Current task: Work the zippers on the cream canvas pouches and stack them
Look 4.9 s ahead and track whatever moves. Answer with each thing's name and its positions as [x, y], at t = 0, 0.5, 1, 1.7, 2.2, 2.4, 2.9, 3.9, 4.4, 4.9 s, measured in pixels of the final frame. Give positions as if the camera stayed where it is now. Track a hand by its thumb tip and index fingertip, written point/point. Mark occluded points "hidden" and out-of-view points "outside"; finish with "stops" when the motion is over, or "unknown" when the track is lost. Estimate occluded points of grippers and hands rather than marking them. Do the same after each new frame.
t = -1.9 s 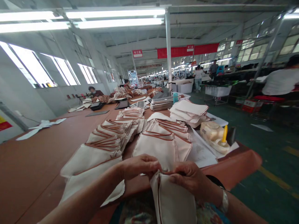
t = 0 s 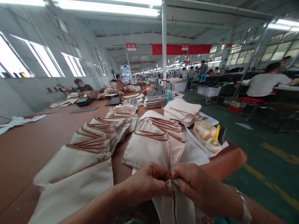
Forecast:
cream canvas pouch with brown trim: [174, 205] [176, 204] [176, 208] [177, 213] [174, 217] [175, 220] [182, 221] [176, 107] [181, 110] [181, 110]
cream canvas pouch with brown trim: [147, 151] [147, 151] [147, 151] [147, 151] [147, 151] [147, 151] [147, 151] [147, 152] [147, 156] [74, 197]
left hand: [172, 196]/[171, 194] [177, 195]/[170, 190] [172, 191]/[168, 190] [169, 190]/[170, 194] [177, 187]/[166, 200] [180, 196]/[172, 205] [181, 203]/[173, 209] [159, 141]/[159, 138] [153, 156]/[153, 159] [111, 165]/[116, 164]
right hand: [176, 184]/[177, 187] [175, 177]/[177, 181] [171, 188]/[178, 188] [173, 186]/[176, 188] [182, 199]/[182, 208] [186, 201]/[184, 202] [186, 199]/[190, 207] [187, 106]/[188, 107] [153, 134]/[152, 136] [146, 138]/[144, 137]

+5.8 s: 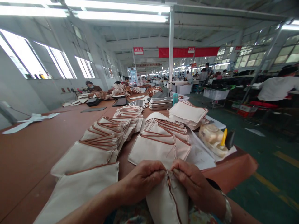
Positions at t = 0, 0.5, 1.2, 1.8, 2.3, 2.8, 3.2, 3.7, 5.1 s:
cream canvas pouch with brown trim: [167, 199] [171, 199] [172, 201] [180, 201] [183, 207] [174, 214] [186, 222] outside outside
left hand: [167, 174]/[164, 184] [168, 174]/[169, 182] [173, 179]/[174, 186] [175, 182]/[175, 187] [180, 185]/[176, 190] [177, 195]/[178, 199] [188, 205]/[184, 210] [181, 202]/[183, 207] [173, 200]/[176, 209]
right hand: [174, 172]/[172, 180] [177, 176]/[174, 179] [183, 180]/[179, 184] [180, 170]/[184, 182] [178, 180]/[181, 184] unknown

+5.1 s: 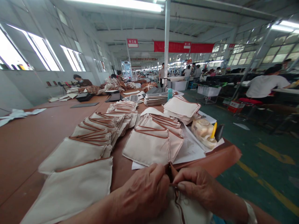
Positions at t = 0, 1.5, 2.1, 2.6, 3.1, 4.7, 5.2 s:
cream canvas pouch with brown trim: [180, 208] [173, 205] [171, 208] [173, 206] [171, 212] [178, 178] [183, 179]
left hand: [163, 188]/[165, 196] [172, 185]/[174, 190] [175, 192]/[178, 195] [174, 191]/[179, 190] [175, 196]/[174, 204] [142, 195]/[137, 190] unknown
right hand: [177, 188]/[174, 194] [191, 184]/[182, 183] [180, 190]/[174, 193] [186, 190]/[177, 185] [186, 200]/[179, 198] [189, 144]/[182, 134] unknown

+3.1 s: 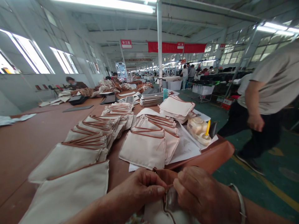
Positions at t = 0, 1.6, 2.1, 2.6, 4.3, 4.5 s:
cream canvas pouch with brown trim: [166, 210] [166, 180] [179, 178] [192, 176] [172, 190] [169, 190]
left hand: [170, 194]/[170, 203] [137, 196]/[133, 191] unknown
right hand: [180, 197]/[174, 196] [184, 143]/[177, 134] unknown

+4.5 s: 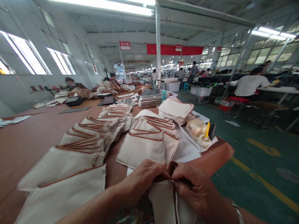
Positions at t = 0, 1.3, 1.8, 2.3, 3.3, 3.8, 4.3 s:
cream canvas pouch with brown trim: [171, 203] [176, 213] [151, 148] [169, 103] [175, 107] stops
cream canvas pouch with brown trim: [141, 151] [141, 151] [140, 150] [140, 150] [132, 177] [140, 188] [149, 200]
right hand: [177, 182]/[176, 188] [175, 192]/[182, 199] [157, 138]/[152, 136] [179, 105]/[180, 102] [146, 144]/[139, 142] [135, 145]/[135, 142] [160, 178]/[156, 175]

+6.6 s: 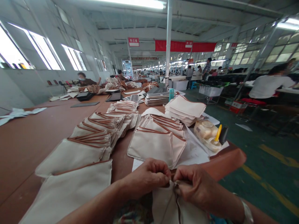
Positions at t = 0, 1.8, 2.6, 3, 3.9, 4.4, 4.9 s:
cream canvas pouch with brown trim: [178, 207] outside outside outside outside [171, 209] [171, 210]
left hand: [166, 184]/[168, 185] [188, 203]/[178, 207] [195, 222]/[185, 214] [178, 201]/[180, 208] [209, 213]/[190, 214] [176, 213]/[170, 194] [178, 201]/[172, 196]

